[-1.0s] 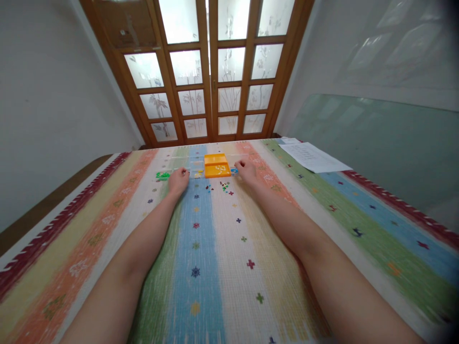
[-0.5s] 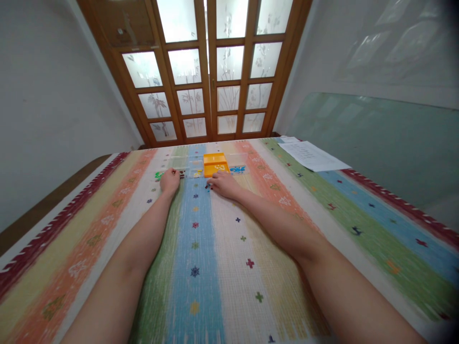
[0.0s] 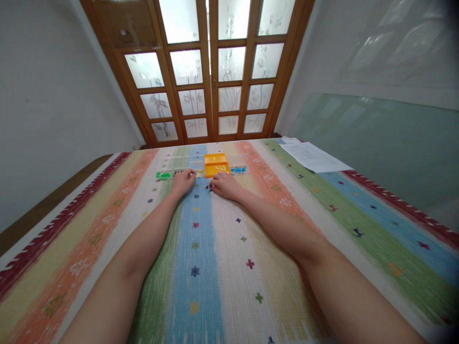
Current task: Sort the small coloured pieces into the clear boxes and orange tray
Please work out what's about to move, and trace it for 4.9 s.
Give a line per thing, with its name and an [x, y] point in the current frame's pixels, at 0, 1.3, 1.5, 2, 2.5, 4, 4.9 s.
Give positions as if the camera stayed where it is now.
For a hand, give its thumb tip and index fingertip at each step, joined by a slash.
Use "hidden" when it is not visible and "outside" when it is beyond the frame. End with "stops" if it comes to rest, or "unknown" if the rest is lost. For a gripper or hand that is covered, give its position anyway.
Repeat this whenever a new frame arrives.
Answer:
small dark brown piece: [207, 188] [207, 188] [207, 188] [207, 188] [207, 188] [207, 184] [199, 173]
left hand: [195, 175]/[196, 176] [184, 172]/[183, 172] [183, 172]/[182, 172] [187, 173]/[188, 172] [194, 176]/[195, 173] [207, 187]/[209, 187] [200, 178]/[200, 176]
right hand: [212, 188]/[211, 187] [226, 174]/[223, 172] [222, 177]/[223, 180] [225, 182]/[224, 182] [224, 182]/[222, 182] [229, 168]/[226, 167] [227, 171]/[223, 169]

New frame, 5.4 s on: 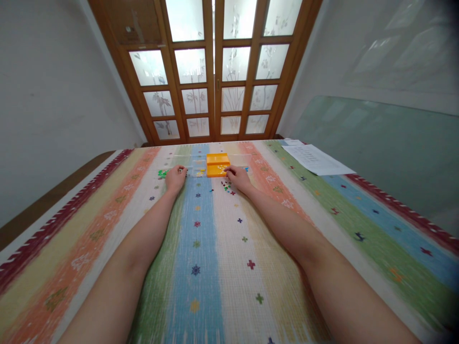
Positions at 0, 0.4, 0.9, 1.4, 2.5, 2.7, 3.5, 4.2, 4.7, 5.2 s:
small dark brown piece: [212, 190] [212, 190] [213, 190] [211, 186] [185, 168] [182, 169] [182, 169] hidden hidden hidden
left hand: [186, 169]/[185, 170] [197, 174]/[197, 175] [213, 192]/[214, 191] [212, 188]/[213, 189] [187, 169]/[187, 170] [182, 169]/[182, 170] [182, 168]/[182, 169] [206, 179]/[208, 178] [219, 189]/[222, 185] unknown
right hand: [229, 173]/[224, 172] [227, 179]/[223, 180] [224, 180]/[221, 182] [223, 180]/[221, 182] [212, 188]/[209, 185] [203, 194]/[199, 186] [200, 190]/[196, 186] [235, 163]/[231, 161] [231, 168]/[230, 170] [230, 180]/[228, 181]

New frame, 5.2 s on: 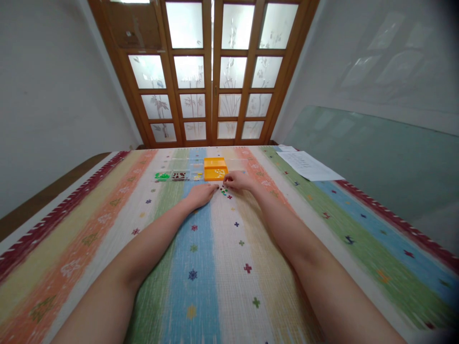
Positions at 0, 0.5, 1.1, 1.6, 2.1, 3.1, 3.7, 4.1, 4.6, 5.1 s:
small dark brown piece: [215, 187] [212, 187] [208, 184] [179, 172] hidden hidden hidden hidden hidden hidden
small green piece: hidden hidden hidden hidden hidden [214, 190] [209, 183] [175, 171] [163, 172] hidden
small white piece: hidden [222, 185] [221, 178] [226, 170] hidden hidden hidden hidden hidden hidden
right hand: [227, 183]/[225, 185] [224, 188]/[222, 188] [224, 182]/[222, 183] [227, 172]/[225, 171] [228, 173]/[226, 172] [227, 174]/[224, 172] [226, 175]/[224, 173] [225, 176]/[223, 175] [231, 175]/[229, 177] [231, 198]/[231, 196]

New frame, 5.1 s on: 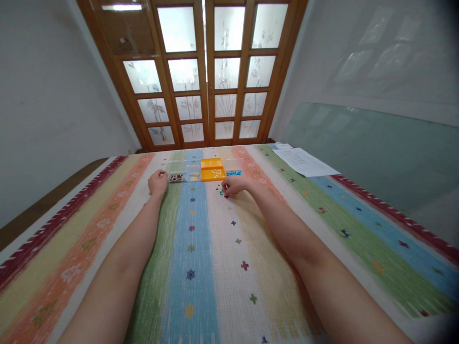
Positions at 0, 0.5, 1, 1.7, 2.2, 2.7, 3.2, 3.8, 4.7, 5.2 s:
small green piece: hidden hidden [216, 188] [217, 193] [213, 190] [195, 178] [163, 172] hidden hidden hidden
small blue piece: [225, 195] [223, 179] [236, 169] hidden hidden hidden hidden hidden hidden hidden
small white piece: hidden hidden hidden hidden hidden hidden hidden [219, 184] [219, 180] [224, 170]
left hand: [166, 174]/[165, 174] [177, 175]/[178, 175] [213, 191]/[215, 187] [215, 196]/[218, 196] [212, 193]/[214, 193] [195, 180]/[196, 180] [164, 174]/[164, 174] [172, 174]/[173, 174] [210, 192]/[213, 187] [211, 192]/[212, 191]
right hand: [228, 198]/[228, 195] [225, 185]/[224, 185] [236, 170]/[235, 170] [224, 176]/[224, 177] [225, 177]/[223, 178] [224, 178]/[223, 179] [225, 182]/[222, 184] [221, 185]/[219, 186] [220, 185]/[220, 186] [225, 174]/[223, 171]

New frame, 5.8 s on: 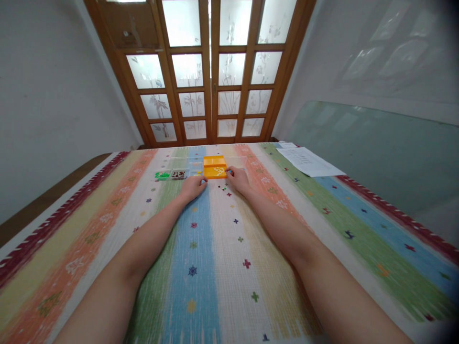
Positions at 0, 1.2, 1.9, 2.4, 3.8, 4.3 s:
small green piece: hidden [219, 186] [213, 184] [216, 189] [184, 170] [162, 168]
left hand: [205, 183]/[207, 182] [187, 174]/[188, 173] [210, 187]/[213, 186] [214, 192]/[217, 192] [185, 172]/[185, 172] [164, 169]/[163, 168]
right hand: [228, 173]/[226, 172] [226, 180]/[224, 181] [224, 186]/[223, 186] [226, 183]/[225, 183] [221, 186]/[220, 185] [225, 178]/[224, 178]

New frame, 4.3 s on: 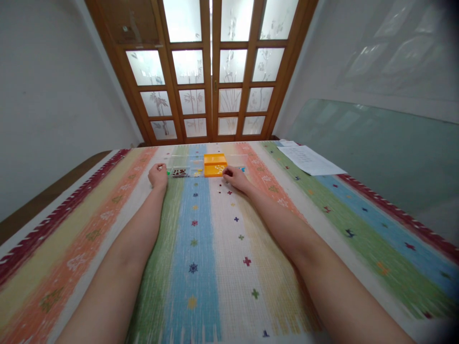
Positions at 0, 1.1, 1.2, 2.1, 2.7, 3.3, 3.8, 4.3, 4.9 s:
small dark brown piece: [220, 185] [220, 185] [219, 186] [195, 171] [176, 167] [176, 168] hidden hidden hidden
small white piece: hidden hidden hidden [218, 187] [216, 188] [220, 176] [226, 168] hidden hidden
left hand: [164, 167]/[164, 166] [215, 188]/[221, 184] [217, 189]/[222, 187] [196, 173]/[196, 173] [178, 168]/[178, 169] [177, 168]/[178, 169] [193, 173]/[194, 172] [217, 188]/[221, 185] [210, 185]/[211, 185]
right hand: [226, 177]/[225, 176] [230, 170]/[226, 169] [230, 170]/[226, 169] [220, 192]/[221, 191] [220, 194]/[219, 194] [220, 183]/[221, 182] [226, 170]/[226, 167] [230, 167]/[228, 165] [232, 169]/[229, 167]

